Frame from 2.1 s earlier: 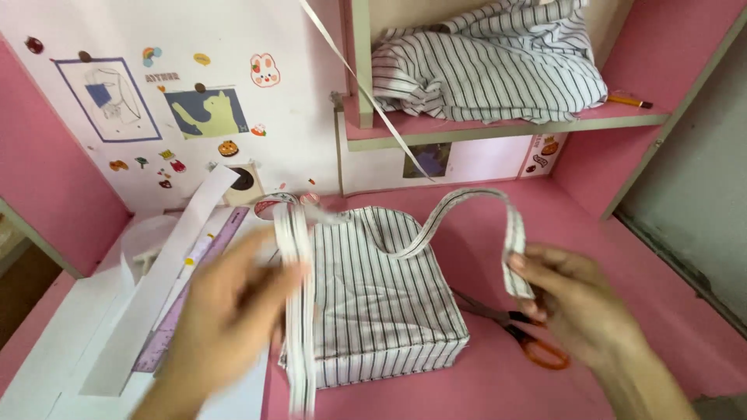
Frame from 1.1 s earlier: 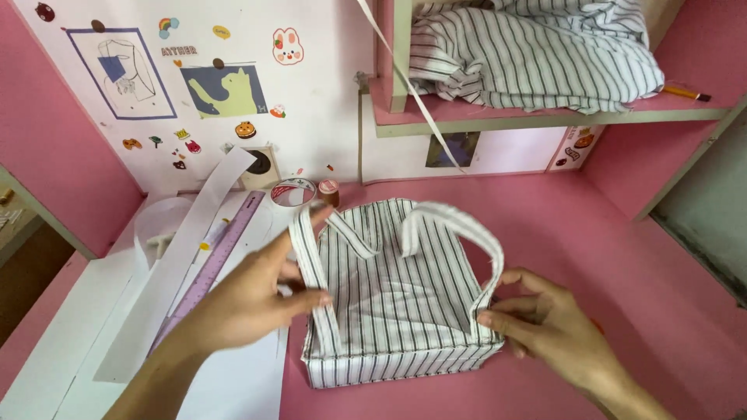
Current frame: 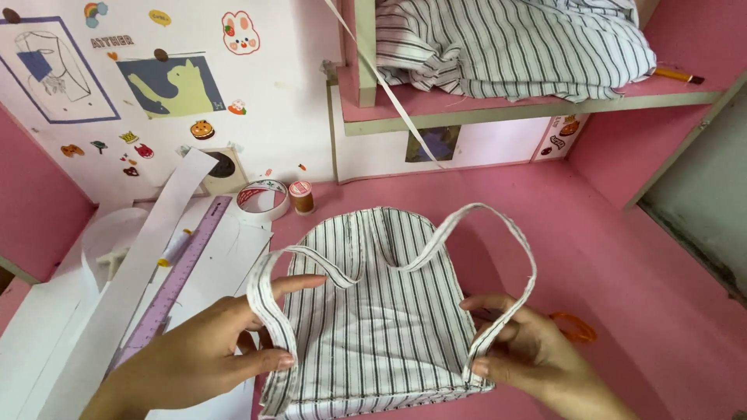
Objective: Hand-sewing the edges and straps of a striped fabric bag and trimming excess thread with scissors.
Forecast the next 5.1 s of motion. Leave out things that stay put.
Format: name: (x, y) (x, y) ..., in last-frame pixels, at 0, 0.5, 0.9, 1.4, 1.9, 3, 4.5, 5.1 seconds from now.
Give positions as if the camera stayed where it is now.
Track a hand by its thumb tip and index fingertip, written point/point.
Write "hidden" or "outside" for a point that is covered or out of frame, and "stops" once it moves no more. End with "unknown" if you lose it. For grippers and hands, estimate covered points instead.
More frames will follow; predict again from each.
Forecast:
left hand: (291, 357)/(324, 283) (296, 359)/(315, 263) (295, 359)/(263, 298) (284, 392)/(257, 298) (286, 378)/(300, 269) (221, 376)/(263, 344) (471, 393)/(458, 393) (477, 391)/(465, 400)
right hand: (472, 369)/(463, 310) (468, 378)/(460, 314) (473, 382)/(474, 371) (470, 407)/(462, 373) (480, 397)/(469, 384) (512, 380)/(502, 372) (486, 401)/(480, 374) (498, 400)/(486, 386)

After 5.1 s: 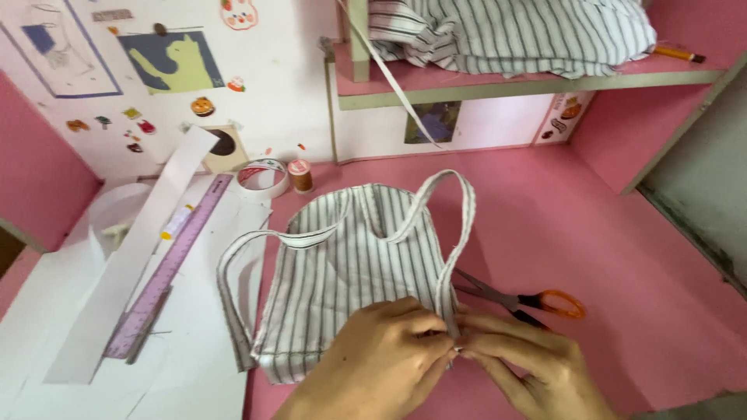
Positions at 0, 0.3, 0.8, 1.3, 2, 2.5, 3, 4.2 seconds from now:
striped fabric bag with straps: (356, 280) (360, 288) (327, 303) (350, 313) stops
needle with pale pink thread: (159, 333) (159, 333) (128, 366) (136, 338) (350, 378) (354, 327) (327, 364) (405, 381)
left hand: (451, 345)/(440, 353) (324, 343)/(333, 321) (102, 353)/(116, 327) (136, 334)/(151, 323) (302, 320)/(317, 278) (226, 268)/(231, 221) (312, 366)/(286, 278) outside/(365, 336)
right hand: (473, 356)/(461, 342) (461, 367)/(456, 353) (454, 372)/(448, 345) (496, 384)/(485, 381) outside (462, 396)/(432, 380) (491, 406)/(491, 357) (406, 391)/(394, 379)

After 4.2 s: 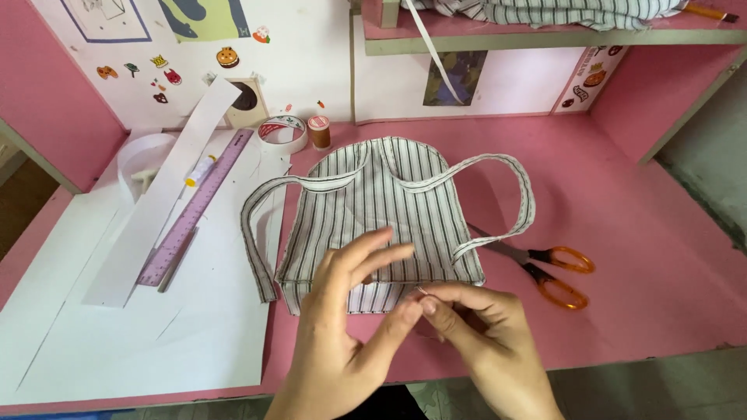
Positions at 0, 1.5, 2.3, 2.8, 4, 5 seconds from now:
needle with pale pink thread: (421, 292) (420, 306) (445, 300) (446, 284) (446, 281) (449, 302)
left hand: (417, 305)/(391, 235) (407, 309)/(418, 300) (435, 302)/(435, 300) (440, 292)/(445, 281) (438, 310)/(441, 303) (431, 333)/(425, 335)
right hand: (422, 304)/(410, 296) (432, 320)/(420, 312) (459, 301)/(449, 308) (458, 298)/(444, 298) (458, 285)/(445, 280) (451, 261)/(441, 256)

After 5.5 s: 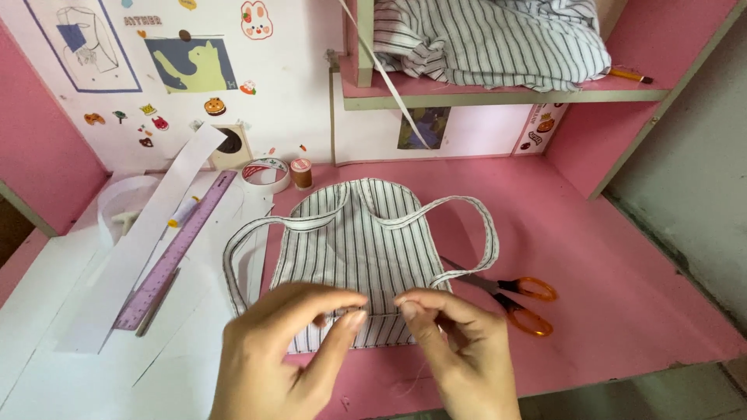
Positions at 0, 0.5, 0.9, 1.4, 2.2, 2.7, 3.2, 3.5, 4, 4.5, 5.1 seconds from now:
needle with pale pink thread: (383, 314) (391, 305) (389, 294) (412, 311) (417, 312) (413, 312) (384, 295) (394, 300) (395, 306) (410, 288) (410, 291)
left hand: (355, 313)/(364, 302) (380, 303)/(385, 298) (373, 287)/(377, 294) (416, 345)/(413, 257) (420, 319)/(395, 309) (401, 336)/(398, 328) (352, 298)/(357, 293) (380, 298)/(389, 286) (366, 295)/(381, 307) (372, 282)/(385, 296) (395, 287)/(401, 279)
right hand: (402, 308)/(392, 303) (392, 315)/(381, 302) (396, 299)/(383, 300) (413, 296)/(401, 290) (419, 286)/(411, 299) (420, 278)/(408, 287) (410, 287)/(388, 298) (399, 299)/(387, 328) (400, 302)/(386, 316) (424, 289)/(402, 283) (400, 303)/(392, 293)

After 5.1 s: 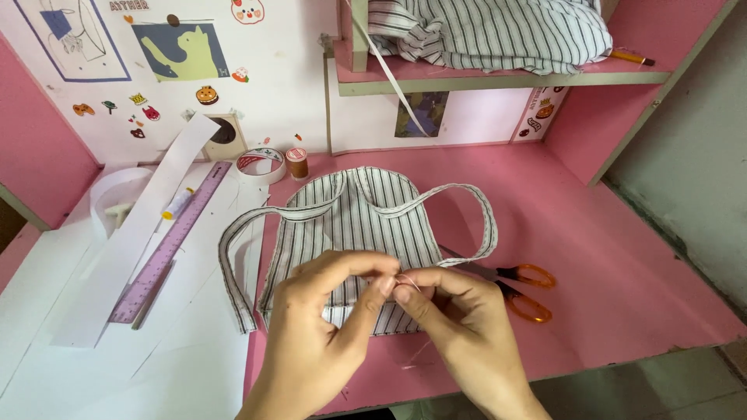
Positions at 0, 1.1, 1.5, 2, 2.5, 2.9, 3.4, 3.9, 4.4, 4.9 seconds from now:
needle with pale pink thread: (405, 281) (405, 289) (405, 281) (408, 279) (401, 280) (400, 281) (403, 283) (392, 279) (391, 275) (404, 288)
left hand: (388, 277)/(395, 269) (393, 288)/(408, 273) (382, 270)/(390, 284) (398, 288)/(396, 284) (387, 286)/(391, 287) (383, 278)/(381, 273) (385, 289)/(395, 278) (371, 275)/(376, 275) (365, 274)/(370, 243) (416, 314)/(419, 328)
right hand: (395, 294)/(387, 284) (401, 294)/(386, 295) (421, 292)/(407, 284) (418, 274)/(413, 292) (413, 278)/(402, 289) (411, 282)/(402, 289) (414, 284)/(407, 290) (410, 293)/(396, 279) (412, 289)/(398, 277) (416, 292)/(406, 277)

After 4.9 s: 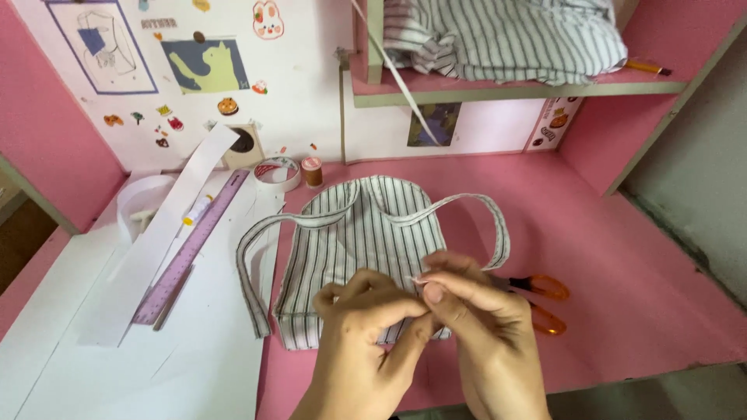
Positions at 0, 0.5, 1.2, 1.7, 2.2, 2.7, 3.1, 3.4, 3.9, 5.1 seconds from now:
needle with pale pink thread: (419, 289) (431, 309) (435, 304) (434, 281) (413, 299) (406, 302) (418, 297) (422, 314) (424, 338) (418, 353)
left hand: (431, 315)/(434, 329) (432, 325)/(425, 336) (433, 337)/(428, 349) (418, 331)/(402, 291) (401, 293)/(403, 303) (397, 311)/(400, 310) (421, 349)/(432, 312) (420, 326)/(424, 345) (412, 335)/(426, 343) (336, 365)/(346, 367)
right hand: (431, 294)/(422, 280) (435, 279)/(422, 268) (436, 277)/(425, 263) (429, 287)/(421, 275) (417, 299)/(411, 291) (411, 304)/(408, 298) (417, 296)/(411, 287) (425, 294)/(416, 287) (423, 298)/(421, 293) (525, 293)/(548, 322)

